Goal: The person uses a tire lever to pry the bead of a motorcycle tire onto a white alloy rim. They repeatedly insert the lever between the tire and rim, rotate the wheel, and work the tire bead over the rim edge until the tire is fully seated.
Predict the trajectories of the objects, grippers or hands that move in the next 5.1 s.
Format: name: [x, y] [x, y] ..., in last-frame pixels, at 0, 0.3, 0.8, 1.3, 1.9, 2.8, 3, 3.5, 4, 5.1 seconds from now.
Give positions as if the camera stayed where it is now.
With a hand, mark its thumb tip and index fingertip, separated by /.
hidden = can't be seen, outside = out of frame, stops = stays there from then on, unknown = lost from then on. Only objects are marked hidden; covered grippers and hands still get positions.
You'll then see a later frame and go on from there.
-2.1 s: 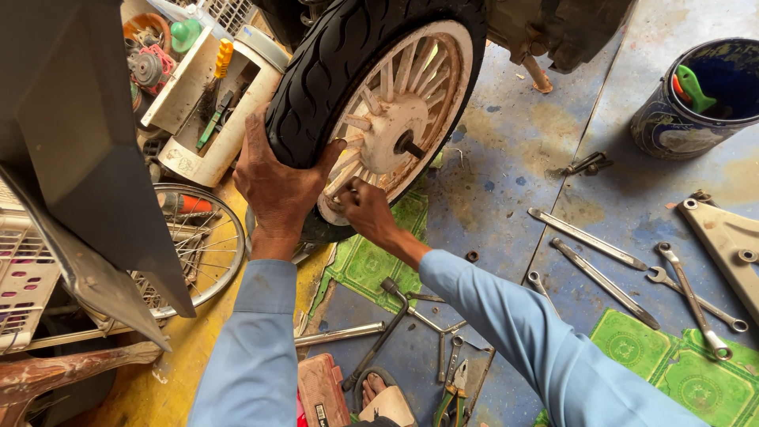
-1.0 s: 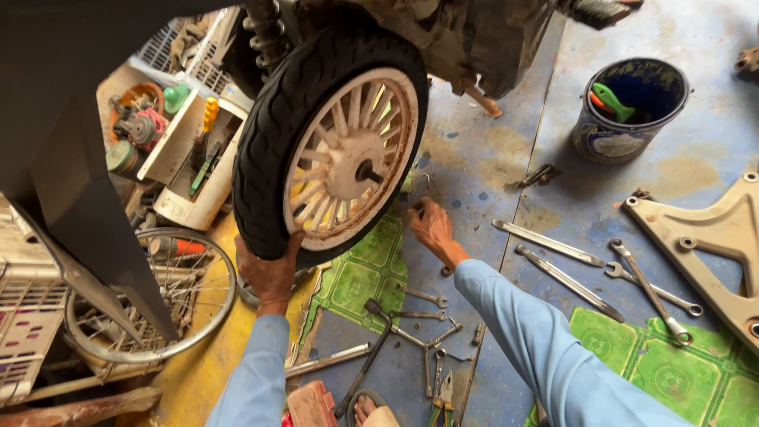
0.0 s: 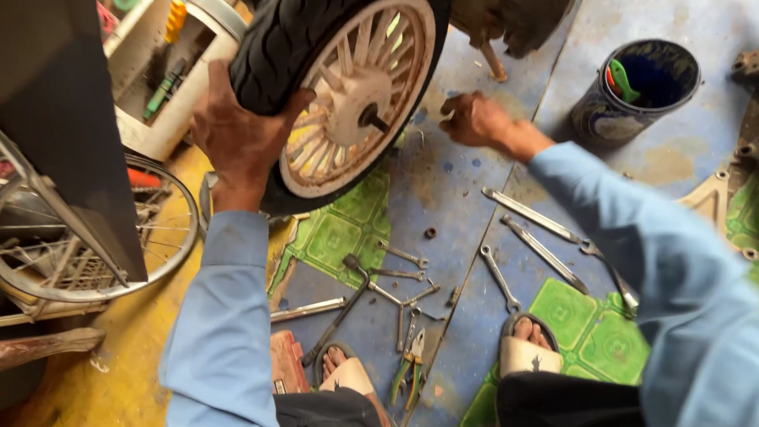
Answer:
white alloy motorcycle wheel with black tire: [342, 101] [341, 103] [343, 99] [348, 89] [349, 85] [349, 81] [350, 75] [350, 68] [348, 77] [322, 123]
left hand: [313, 94]/[239, 75] [309, 95]/[238, 64] [309, 93]/[243, 71] [309, 92]/[244, 73] [309, 90]/[243, 69] [317, 87]/[240, 65] [316, 90]/[241, 60] [300, 123]/[233, 100] [291, 147]/[230, 131] [285, 133]/[227, 115]
right hand: [440, 124]/[440, 111] [475, 138]/[474, 124] [512, 147]/[512, 140] [573, 182]/[574, 174] [535, 184]/[540, 180] [367, 184]/[361, 167] [350, 178]/[344, 155] [352, 164]/[350, 162] [367, 158]/[368, 159] [414, 191]/[415, 192]

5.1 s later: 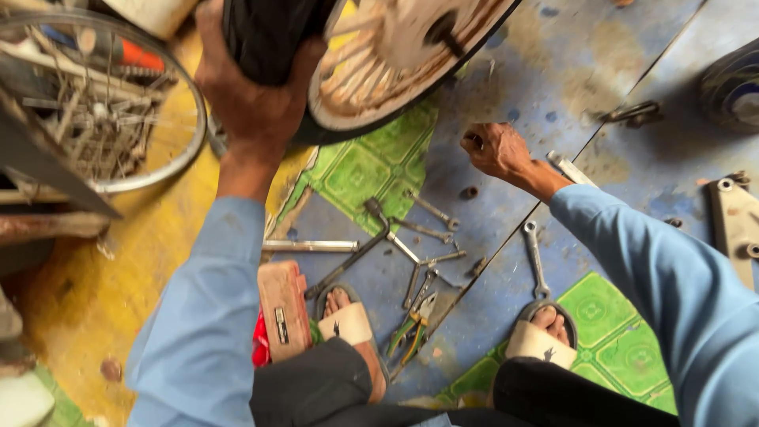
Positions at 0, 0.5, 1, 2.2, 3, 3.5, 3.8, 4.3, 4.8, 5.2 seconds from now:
white alloy motorcycle wheel with black tire: [379, 36] hidden hidden [392, 10] [399, 3] outside outside [406, 0] [404, 0] [389, 22]
right hand: [466, 141]/[467, 141] [452, 225]/[455, 226] [454, 222]/[441, 223] [417, 107]/[417, 97] [393, 91]/[392, 72] [388, 86]/[389, 75] [388, 85]/[388, 76] [387, 85]/[389, 80] [390, 92]/[385, 85] [416, 125]/[418, 122]

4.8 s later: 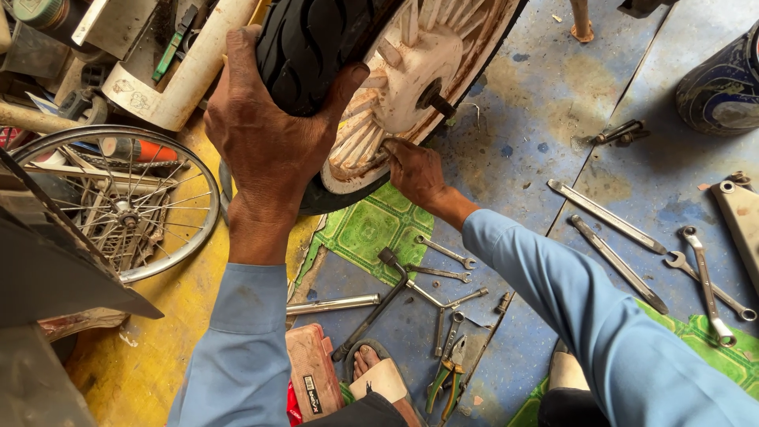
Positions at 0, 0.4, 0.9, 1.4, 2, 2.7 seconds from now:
white alloy motorcycle wheel with black tire: [394, 77] [382, 96] [381, 112] [386, 78] [353, 90] [360, 75]
small metal valve fitting: [504, 302] [504, 302] [500, 303] [474, 248] [439, 176] [409, 146]
left hand: [360, 78]/[276, 40] [354, 86]/[272, 50] [342, 97]/[259, 52] [391, 233]/[382, 221] [321, 181]/[313, 164] [303, 133]/[292, 95]
right hand: [390, 151]/[384, 145] [419, 176]/[419, 173] [506, 300]/[506, 299] [473, 255]/[467, 253] [423, 174]/[423, 169] [394, 151]/[391, 143]

